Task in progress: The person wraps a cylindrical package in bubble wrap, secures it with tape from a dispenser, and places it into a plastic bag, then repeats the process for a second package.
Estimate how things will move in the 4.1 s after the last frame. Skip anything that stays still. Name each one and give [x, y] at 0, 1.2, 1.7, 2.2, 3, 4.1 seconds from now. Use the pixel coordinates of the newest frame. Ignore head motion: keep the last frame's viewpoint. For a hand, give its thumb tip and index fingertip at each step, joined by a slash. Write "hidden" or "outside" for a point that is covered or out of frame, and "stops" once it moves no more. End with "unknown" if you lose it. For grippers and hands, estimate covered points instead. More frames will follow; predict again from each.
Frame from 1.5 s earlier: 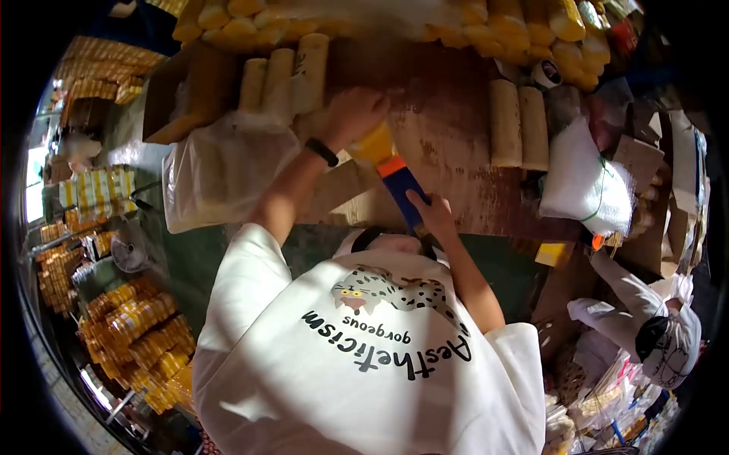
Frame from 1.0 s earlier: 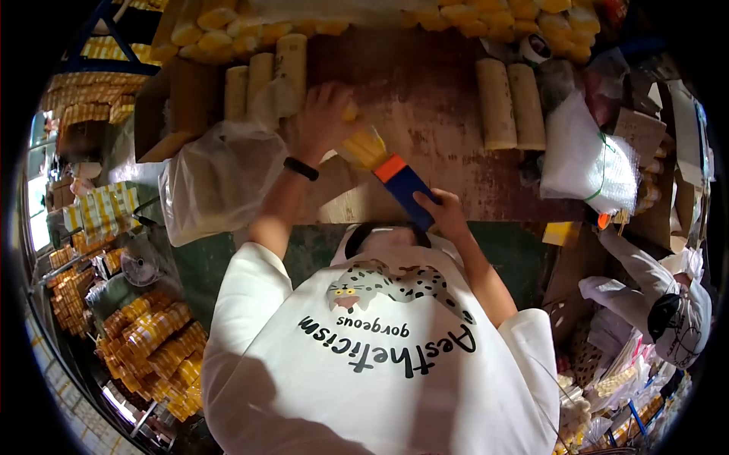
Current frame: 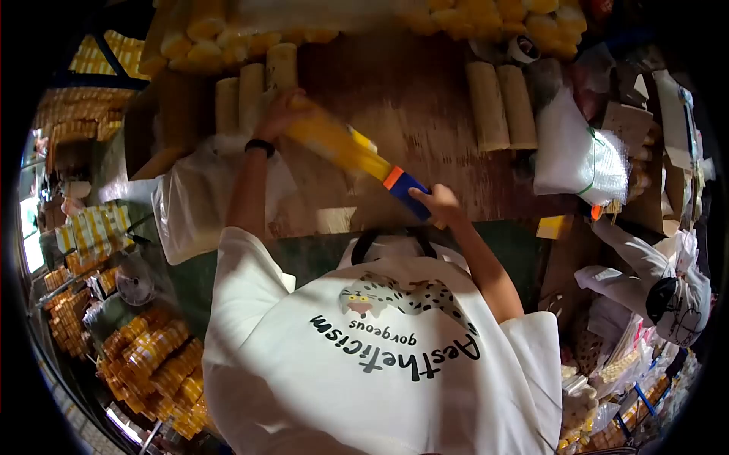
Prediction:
blue and orange tape dispenser: [409, 192] [409, 203] [399, 194] [397, 193] [467, 202] [429, 152]
yellow tape-covered cylindrical package: [327, 134] [354, 144] [345, 137] [344, 139] [344, 134] outside
left hand: [314, 108]/[303, 90] [339, 122]/[340, 100] [373, 164]/[380, 144] [362, 179]/[386, 158] [376, 184]/[403, 176] outside
right hand: [408, 191]/[428, 204] [412, 216]/[430, 215] [403, 199]/[417, 216] [397, 189]/[409, 204] [468, 203]/[469, 203] [435, 153]/[444, 160]

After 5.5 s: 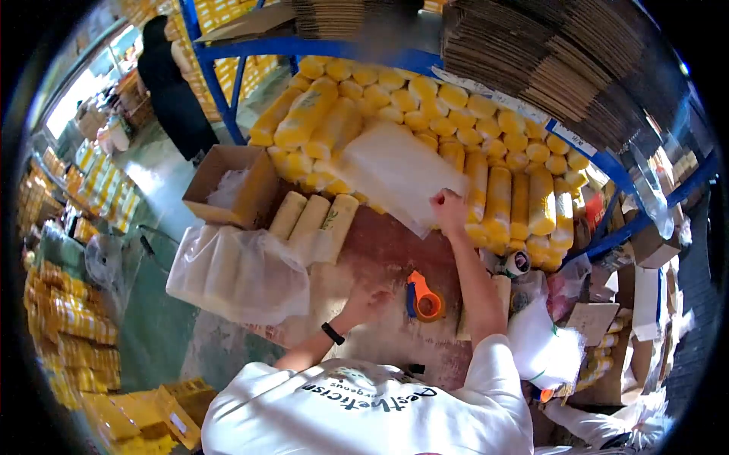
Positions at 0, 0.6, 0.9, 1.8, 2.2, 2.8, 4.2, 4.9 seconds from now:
cream cylindrical roll: [465, 318] [465, 318] [473, 318] [436, 398] [419, 406] [418, 395] [430, 421] [428, 401]
clear bubble wrap sleeve: [404, 173] [401, 286] [325, 340] [426, 312] [410, 326] [394, 316] [421, 390] [413, 362]
left hand: [386, 302]/[391, 292] [376, 335]/[376, 334] [298, 402]/[297, 419] [397, 368]/[394, 364] [369, 362]/[387, 356] [365, 362]/[381, 355] [410, 412]/[413, 415] [412, 377]/[412, 376]
right hand: [435, 199]/[439, 202] [419, 296]/[420, 291] [463, 310]/[490, 290] [447, 379]/[424, 386] [426, 376]/[413, 372] [406, 346]/[400, 346] [464, 398]/[458, 400] [427, 363]/[430, 352]

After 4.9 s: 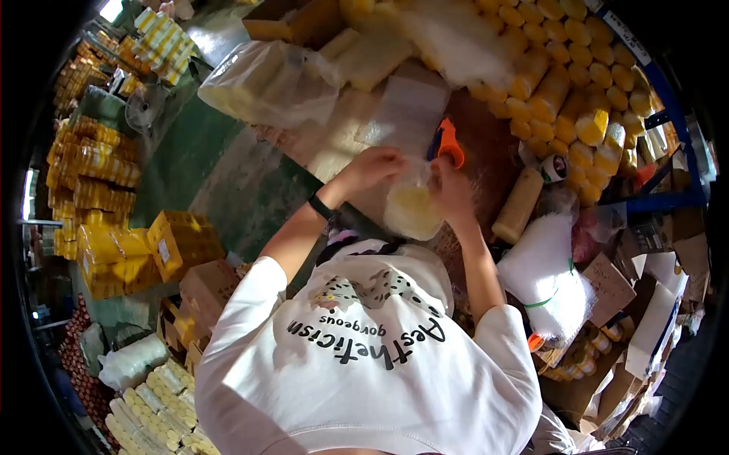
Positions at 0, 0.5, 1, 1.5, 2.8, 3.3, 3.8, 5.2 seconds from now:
blue and orange tape dispenser: [447, 144] [447, 144] [447, 144] [447, 144] [447, 144] [447, 144] [447, 144] [474, 196]
cream cylindrical roll: [412, 212] [420, 208] [409, 210] [420, 212] [414, 183] [414, 192] [412, 188] [409, 189]
clear bubble wrap sleeve: [413, 199] [428, 196] [413, 202] [419, 208] [410, 185] [411, 194] [409, 190] [407, 186]
left hand: [403, 165]/[404, 169] [408, 235]/[412, 231] [384, 186]/[390, 169] [415, 192]/[422, 179] [376, 163]/[377, 158] [376, 166]/[375, 168] [386, 154]/[386, 145] [399, 171]/[413, 166]
right hand: [428, 176]/[436, 165] [443, 187]/[445, 167] [417, 233]/[425, 225] [429, 169]/[445, 168] [462, 201]/[456, 193] [460, 199]/[458, 194] [449, 183]/[452, 184] [482, 211]/[484, 193]

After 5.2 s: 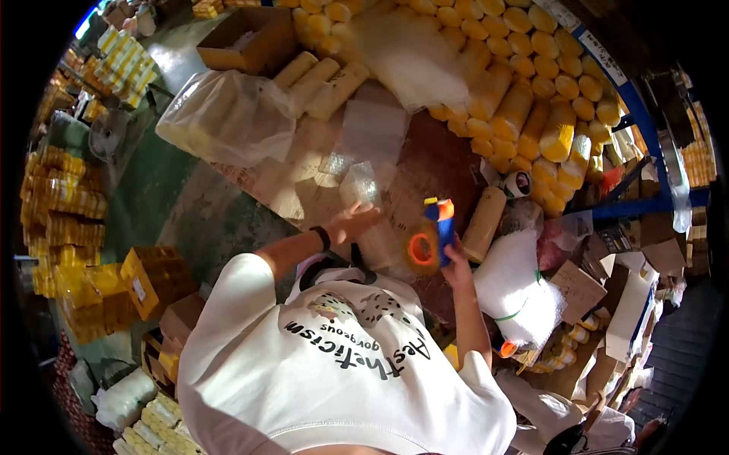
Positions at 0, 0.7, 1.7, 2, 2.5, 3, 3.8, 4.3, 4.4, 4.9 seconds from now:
blue and orange tape dispenser: [435, 237] [385, 277] [382, 186] [388, 186] [394, 189] [375, 198] [368, 204] [355, 200] [353, 197] [342, 190]
cream cylindrical roll: [371, 226] [357, 225] [357, 225] [357, 225] [359, 226] [339, 231] [323, 214] [315, 198] [310, 195] [301, 174]
clear bubble wrap sleeve: [369, 222] [355, 221] [355, 221] [355, 221] [357, 222] [337, 229] [323, 214] [314, 198] [310, 195] [300, 174]
left hand: [360, 208]/[374, 201] [361, 255]/[365, 254] [334, 206]/[337, 204] [343, 204]/[345, 208] [382, 223]/[351, 199] [360, 235]/[332, 191] [323, 246]/[326, 198] [326, 215]/[321, 185] [320, 209]/[316, 180] [315, 199]/[314, 167]
right hand: [444, 247]/[446, 227] [401, 289]/[401, 255] [394, 189]/[406, 173] [396, 190]/[410, 177] [398, 194]/[414, 182] [379, 197]/[400, 192] [369, 195]/[387, 206] [354, 187]/[373, 200] [351, 188]/[367, 201] [350, 195]/[361, 203]

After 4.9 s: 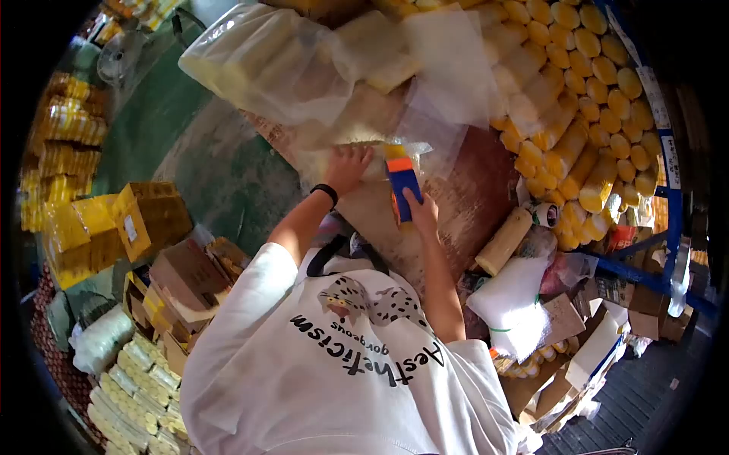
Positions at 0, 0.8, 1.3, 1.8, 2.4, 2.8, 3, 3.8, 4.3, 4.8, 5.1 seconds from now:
blue and orange tape dispenser: [403, 189] [397, 191] [393, 201] [393, 179] [386, 213] [387, 217] [384, 214] [375, 220] [378, 224] [389, 205] [386, 211]
cream cylindrical roll: [363, 160] [350, 147] [356, 150] [351, 157] [353, 159] [352, 157] [353, 159] [349, 170] [345, 179] [347, 150] [347, 146]
clear bubble wrap sleeve: [363, 160] [350, 147] [356, 150] [351, 157] [353, 159] [352, 157] [353, 159] [349, 170] [345, 179] [347, 150] [347, 146]
left hand: [360, 181]/[368, 148] [353, 172]/[365, 136] [348, 171]/[371, 139] [352, 177]/[369, 144] [354, 179]/[372, 147] [353, 179]/[372, 146] [352, 179]/[374, 146] [349, 186]/[371, 158] [347, 196]/[366, 171] [351, 172]/[369, 135] [357, 168]/[370, 136]
right hand: [405, 192]/[409, 199] [399, 181]/[409, 200] [393, 201]/[401, 219] [394, 174]/[405, 196] [387, 194]/[391, 213] [390, 194]/[393, 209] [389, 190]/[392, 203] [377, 195]/[383, 206] [384, 199]/[379, 210] [386, 178]/[396, 191] [393, 181]/[399, 194]

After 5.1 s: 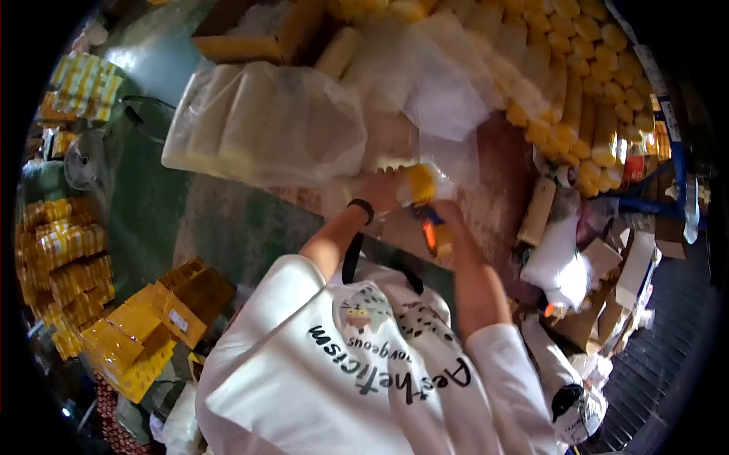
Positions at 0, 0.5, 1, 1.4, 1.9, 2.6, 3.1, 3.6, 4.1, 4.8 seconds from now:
blue and orange tape dispenser: [433, 229] [479, 249] [497, 241] [506, 251] [506, 255] [483, 286] [452, 282] [440, 272] [434, 260] [439, 261]
cream cylindrical roll: [384, 189] [395, 208] [420, 226] [444, 252] [448, 243] [449, 228] [449, 228] [449, 228] [449, 222] [445, 218]
clear bubble wrap sleeve: [384, 189] [395, 208] [420, 226] [444, 252] [448, 243] [449, 228] [449, 228] [449, 228] [449, 222] [445, 218]
left hand: [399, 206]/[400, 170] [396, 229]/[396, 192] [408, 235]/[420, 206] [433, 262]/[441, 240] [427, 250]/[445, 225] [481, 276]/[484, 271] [447, 201]/[444, 200] [435, 202]/[435, 192] [416, 230]/[437, 213] [415, 241]/[423, 203]
right hand: [431, 200]/[438, 208] [486, 238]/[492, 260] [506, 235]/[502, 245] [514, 246]/[508, 246] [516, 252]/[507, 252] [473, 300]/[496, 279] [454, 290]/[461, 287] [440, 277]/[442, 279] [434, 261]/[438, 263] [440, 258]/[447, 269]

